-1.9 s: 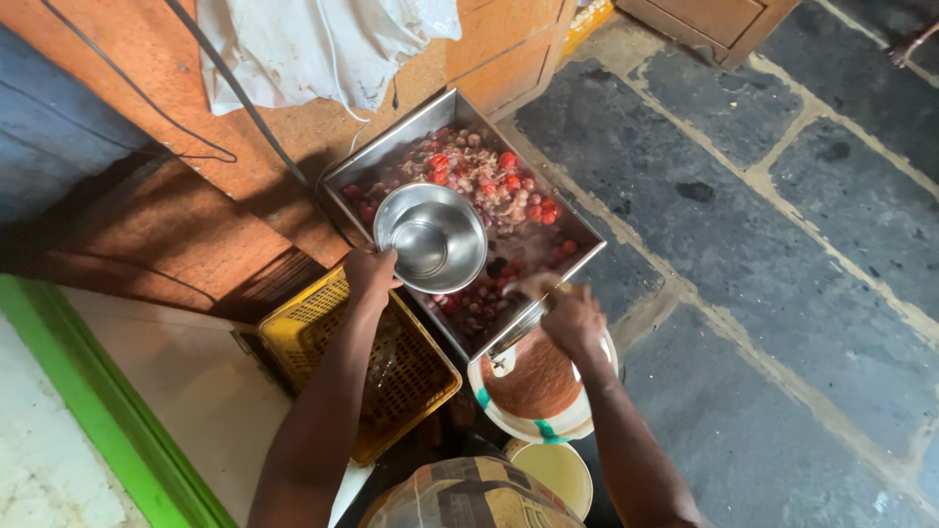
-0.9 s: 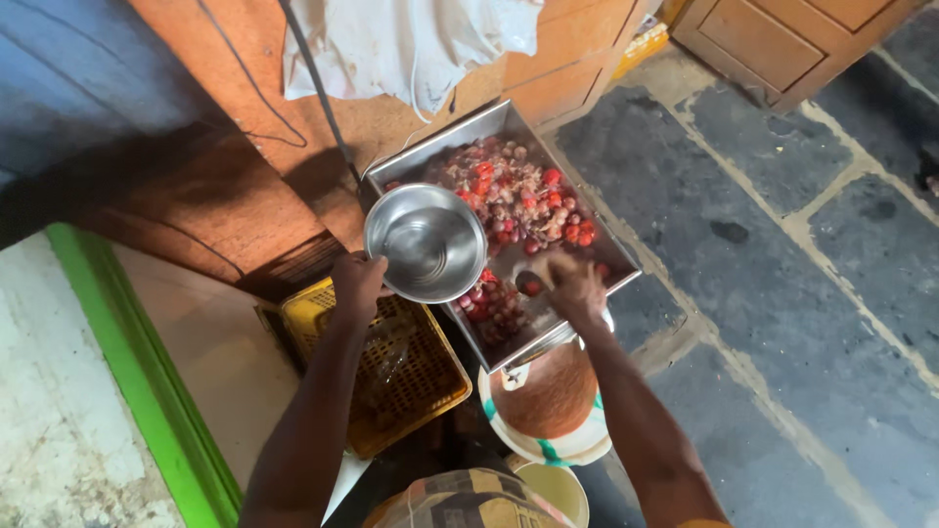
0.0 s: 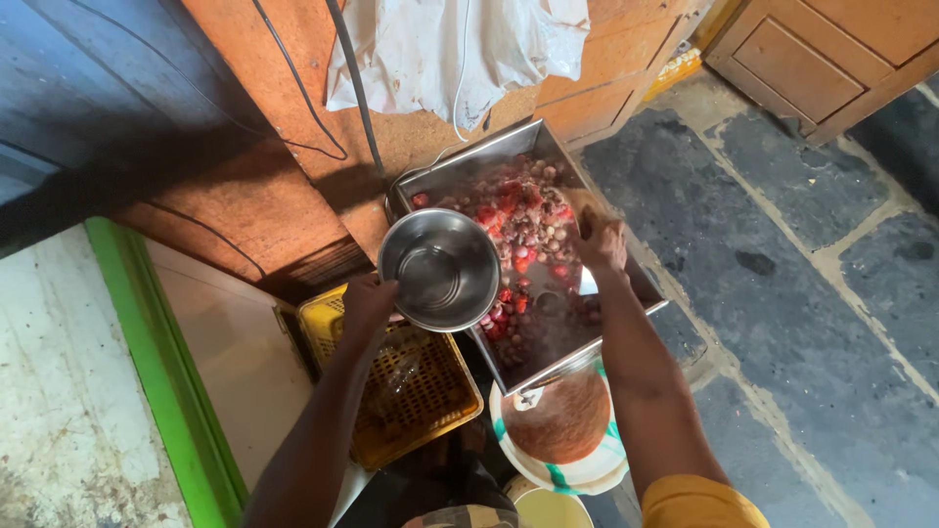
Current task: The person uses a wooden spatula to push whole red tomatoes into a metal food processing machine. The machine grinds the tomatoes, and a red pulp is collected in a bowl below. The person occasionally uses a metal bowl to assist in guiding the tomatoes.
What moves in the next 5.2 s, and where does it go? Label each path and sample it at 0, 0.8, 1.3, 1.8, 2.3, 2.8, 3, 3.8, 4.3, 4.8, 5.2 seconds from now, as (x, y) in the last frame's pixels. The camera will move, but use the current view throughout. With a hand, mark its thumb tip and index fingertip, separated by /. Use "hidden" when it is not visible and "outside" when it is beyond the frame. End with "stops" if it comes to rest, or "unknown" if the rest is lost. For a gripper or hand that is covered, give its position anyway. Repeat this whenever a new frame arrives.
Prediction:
round steel bowl: (439, 270) (479, 265) (505, 261) (485, 256) (470, 256) (490, 261) (505, 264) (495, 251) (475, 248) stops
curved flat spatula: (584, 214) (598, 301) (623, 298) (582, 299) (608, 294) (575, 316) (619, 305) (568, 316) (585, 293) (583, 282) (610, 291)
left hand: (394, 284)/(402, 282) (441, 275)/(441, 271) (468, 263)/(466, 270) (447, 264)/(446, 265) (431, 265)/(432, 265) (452, 267)/(452, 265) (468, 268)/(467, 269) (460, 262)/(459, 265) (436, 260)/(437, 262) stops
right hand: (564, 227)/(588, 207) (594, 332)/(589, 305) (622, 331)/(633, 296) (583, 323)/(579, 292) (610, 325)/(602, 299) (589, 334)/(573, 305) (617, 340)/(618, 307) (583, 344)/(568, 310) (570, 318)/(581, 293) (572, 308)/(587, 281) (617, 316)/(611, 295)

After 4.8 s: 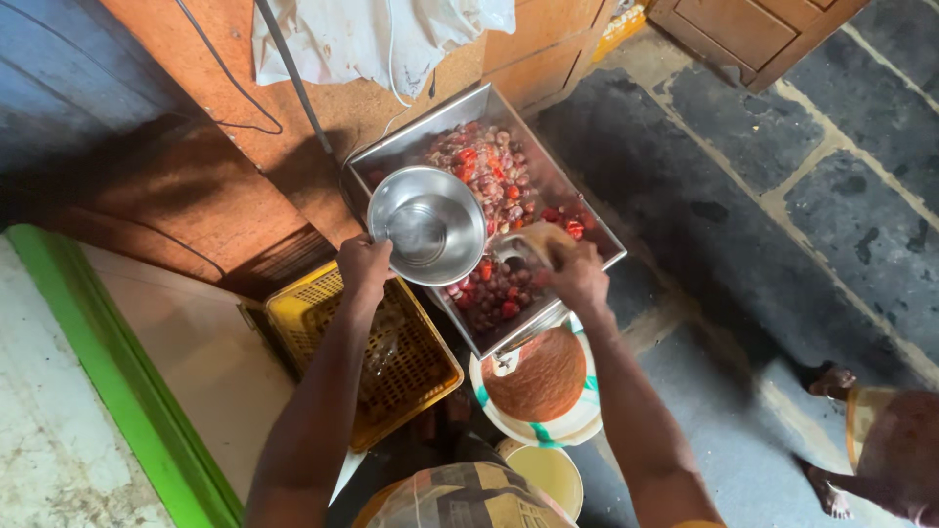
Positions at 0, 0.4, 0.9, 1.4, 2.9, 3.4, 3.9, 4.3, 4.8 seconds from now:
round steel bowl: (425, 226) (429, 226) (433, 224) (445, 226) (436, 226) (441, 226) (471, 227) (485, 228) (451, 226)
curved flat spatula: (544, 246) (571, 253) (557, 249) (518, 276) (587, 241) (539, 255) (563, 280) (606, 270) (549, 266)
left hand: (387, 242)/(390, 241) (388, 239)/(392, 238) (394, 237)/(395, 240) (406, 237)/(407, 236) (399, 237)/(398, 239) (401, 235)/(400, 241) (433, 233)/(431, 239) (453, 228)/(448, 228) (413, 230)/(408, 233)
right hand: (535, 273)/(548, 245) (580, 276)/(573, 257) (547, 279)/(552, 248) (537, 300)/(516, 275) (573, 262)/(588, 237) (538, 265)/(539, 250) (560, 302)/(560, 273) (603, 306)/(617, 273) (542, 286)/(547, 259)

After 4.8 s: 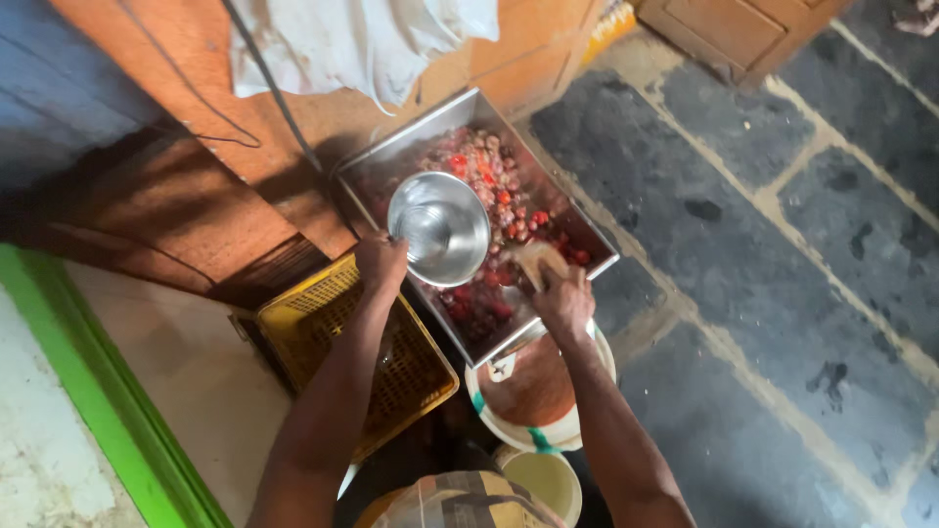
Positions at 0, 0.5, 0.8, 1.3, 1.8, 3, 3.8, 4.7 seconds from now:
round steel bowl: (439, 229) (434, 229) (430, 226) (416, 228) (445, 233) (448, 219) (395, 233) (407, 232)
curved flat spatula: (538, 264) (551, 228) (526, 260) (525, 284) (550, 272) (555, 258) (569, 270) (518, 273)
left hand: (400, 235)/(396, 238) (399, 240)/(395, 242) (394, 239)/(390, 242) (378, 244)/(374, 250) (408, 245)/(408, 248) (415, 235)/(412, 239) (359, 255)/(360, 255) (368, 253)/(371, 254)
right hand: (532, 284)/(536, 257) (539, 256)/(553, 230) (524, 284)/(525, 258) (536, 291)/(514, 285) (553, 294)/(547, 266) (544, 277)/(561, 252) (559, 284)/(576, 258) (522, 306)/(516, 273)

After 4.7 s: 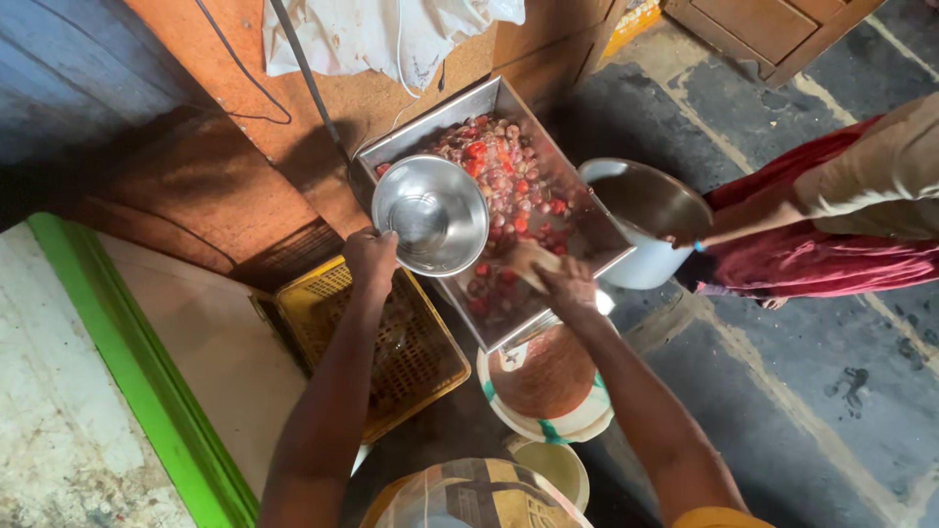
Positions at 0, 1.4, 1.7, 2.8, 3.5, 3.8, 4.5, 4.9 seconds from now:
round steel bowl: (430, 214) (498, 208) (462, 208) (390, 212) (361, 236) (392, 220) (437, 217) (490, 213)
curved flat spatula: (536, 264) (580, 287) (571, 259) (522, 246) (533, 220) (558, 236) (566, 254) (580, 266)
left hand: (390, 232)/(393, 234) (464, 222)/(463, 225) (424, 223)/(425, 227) (354, 243)/(362, 239) (325, 270)/(329, 269) (354, 256)/(358, 257) (399, 239)/(404, 239) (453, 228)/(456, 229)
right hand: (538, 296)/(534, 264) (577, 326)/(584, 289) (557, 285)/(562, 256) (509, 273)/(517, 242) (521, 249)/(525, 219) (550, 261)/(557, 247) (571, 277)/(564, 255) (580, 286)/(579, 262)

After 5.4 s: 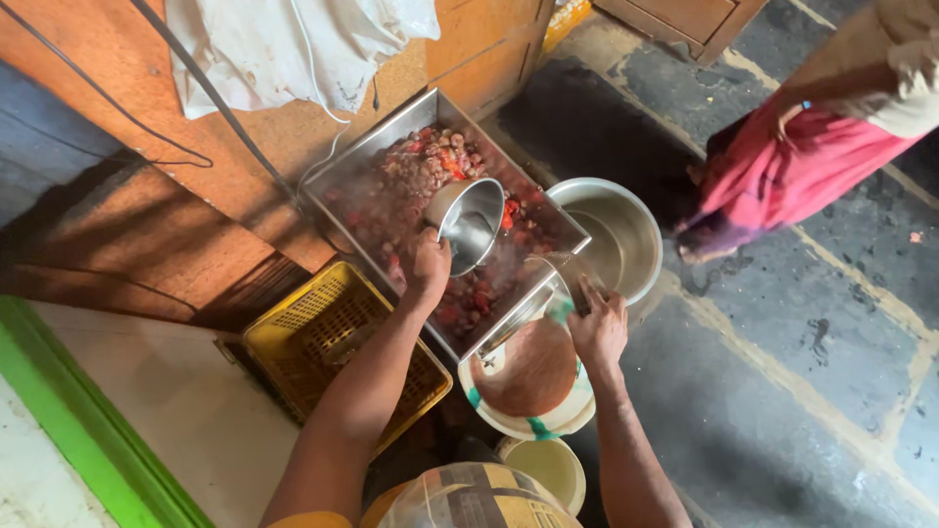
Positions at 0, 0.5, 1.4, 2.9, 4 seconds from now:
round steel bowl: (465, 226) (481, 224) (351, 250) (388, 364) (444, 302)
curved flat spatula: (569, 277) (554, 272) (528, 230) (537, 254) (620, 456)
left hand: (443, 236)/(437, 241) (451, 244)/(447, 247) (321, 290)/(324, 289) (358, 408)/(360, 396) (431, 322)/(427, 307)
right hand: (575, 313)/(584, 275) (558, 304)/(560, 272) (517, 261)/(528, 234) (527, 281)/(543, 254) (621, 487)/(620, 485)

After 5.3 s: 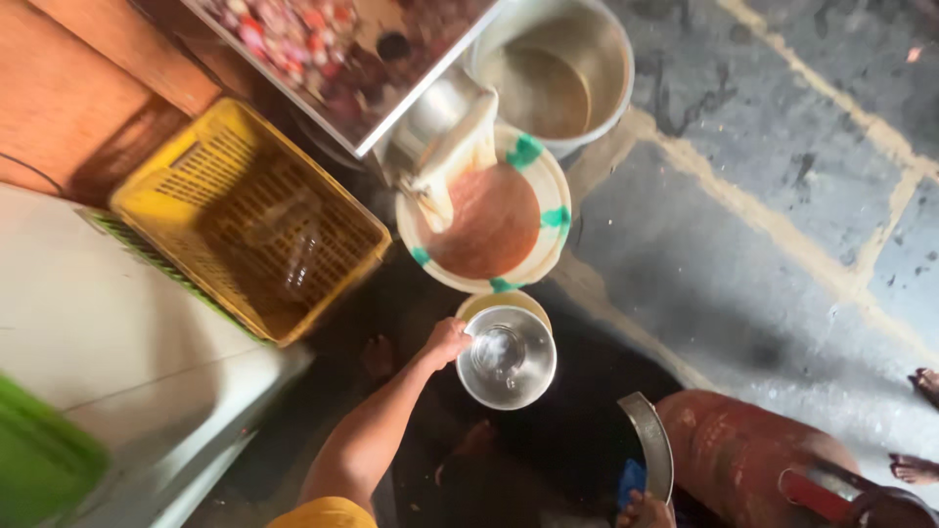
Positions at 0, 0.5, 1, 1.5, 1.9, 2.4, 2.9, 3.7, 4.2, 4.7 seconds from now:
round steel bowl: (505, 356) (524, 318) (432, 214) (427, 206) (427, 205) (436, 207) (447, 207) (428, 194) (400, 169) (399, 154)
curved flat spatula: (651, 455) (664, 406) (576, 240) (564, 213) (552, 203) (563, 212) (574, 235) (535, 235) (493, 211) (516, 218)
left hand: (470, 338)/(465, 339) (479, 315)/(481, 312) (391, 226)/(394, 222) (384, 220)/(387, 218) (386, 220)/(391, 212) (394, 222)/(397, 221) (407, 217)/(406, 213) (387, 208)/(390, 205) (359, 191)/(364, 184) (359, 175)/(365, 175)
right hand: (647, 470)/(651, 458) (665, 437)/(668, 427) (575, 280)/(588, 249) (548, 244)/(571, 212) (532, 221)/(556, 197) (546, 235)/(564, 216) (580, 258)/(599, 231) (533, 262)/(547, 236) (483, 248)/(495, 212) (503, 240)/(488, 223)

